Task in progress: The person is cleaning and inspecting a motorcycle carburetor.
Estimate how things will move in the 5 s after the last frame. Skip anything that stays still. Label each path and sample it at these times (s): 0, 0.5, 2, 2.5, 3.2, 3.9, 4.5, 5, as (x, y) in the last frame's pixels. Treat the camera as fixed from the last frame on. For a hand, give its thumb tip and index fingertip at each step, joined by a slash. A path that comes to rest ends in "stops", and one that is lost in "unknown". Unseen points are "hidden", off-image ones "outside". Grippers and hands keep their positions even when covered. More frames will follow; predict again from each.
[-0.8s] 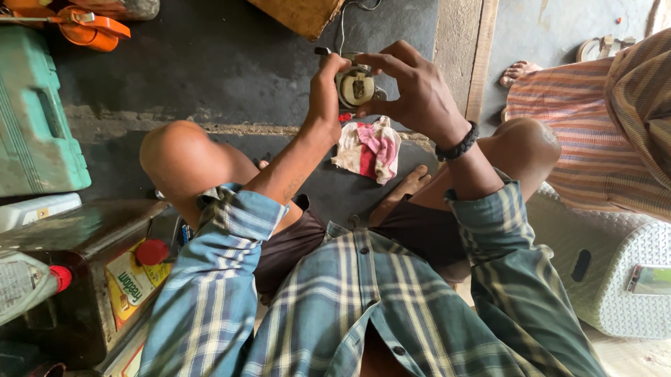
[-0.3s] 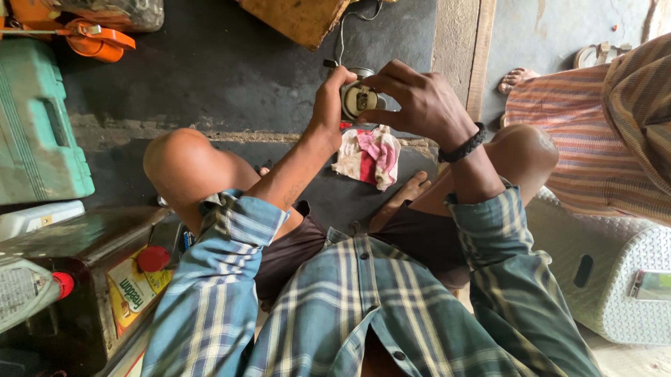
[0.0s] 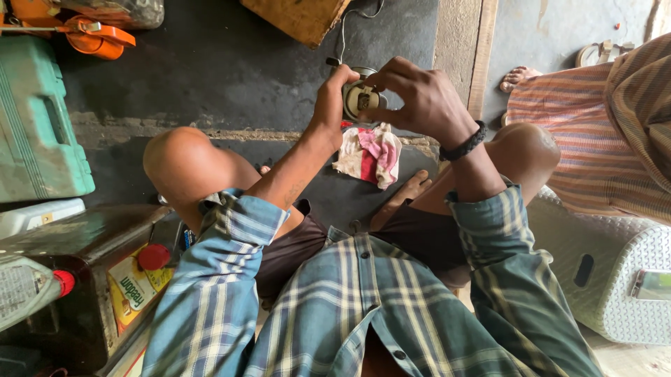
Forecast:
metal carburetor body: (358, 94) (360, 95) (357, 98) (362, 100) (376, 88) (317, 91) (337, 95) (337, 95)
cream plastic carburetor float: (362, 99) (362, 102) (367, 98) (405, 58) (425, 35) (417, 35) (399, 39) (357, 62)
left hand: (353, 72)/(364, 79) (353, 73)/(371, 80) (354, 72)/(371, 77) (353, 69)/(367, 79) (350, 59)/(360, 69) (327, 103)/(309, 86) (363, 27)/(341, 22) (350, 44)/(352, 40)
right hand: (366, 115)/(367, 82) (373, 116)/(369, 80) (380, 111)/(369, 75) (440, 41)/(394, 58) (448, 30)/(427, 41) (442, 29)/(418, 41) (426, 37)/(399, 45) (386, 59)/(368, 62)

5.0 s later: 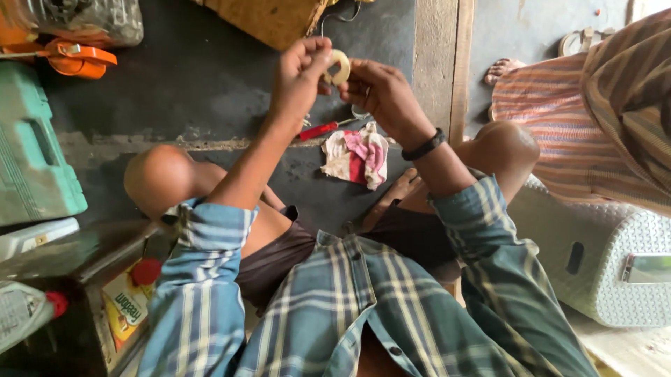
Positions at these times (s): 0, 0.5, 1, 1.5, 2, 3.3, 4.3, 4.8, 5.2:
cream plastic carburetor float: (335, 68) (329, 40) (316, 59) hidden hidden hidden (325, 70) (324, 53) (318, 56)
left hand: (327, 51)/(329, 47) (313, 34)/(322, 23) (341, 42)/(340, 45) (357, 63)/(355, 56) (349, 51)/(343, 54) (349, 55)/(345, 56) (344, 50)/(340, 54) (296, 26)/(330, 17) (266, 21)/outside
right hand: (363, 64)/(346, 68) (385, 47)/(363, 42) (434, 22)/(356, 33) (404, 30)/(345, 45) (365, 56)/(357, 62) (365, 57)/(358, 61) (359, 60)/(362, 52) (397, 41)/(396, 62) (399, 39)/(389, 51)

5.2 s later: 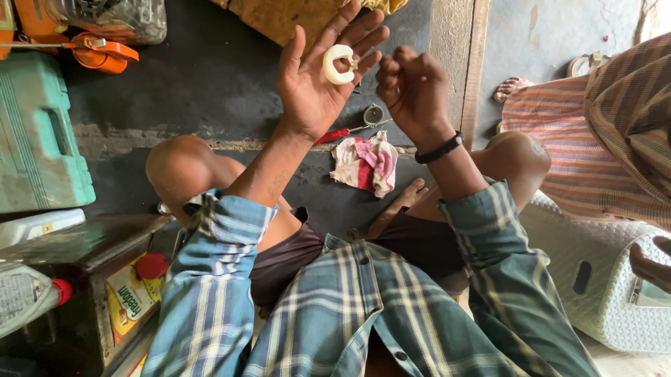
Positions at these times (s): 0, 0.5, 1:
cream plastic carburetor float: (339, 64) (376, 80) (361, 97)
left hand: (291, 29)/(357, 9) (344, 51)/(363, 23) (334, 24)/(338, 31)
right hand: (414, 51)/(404, 62) (379, 50)/(364, 66) (356, 103)/(360, 93)

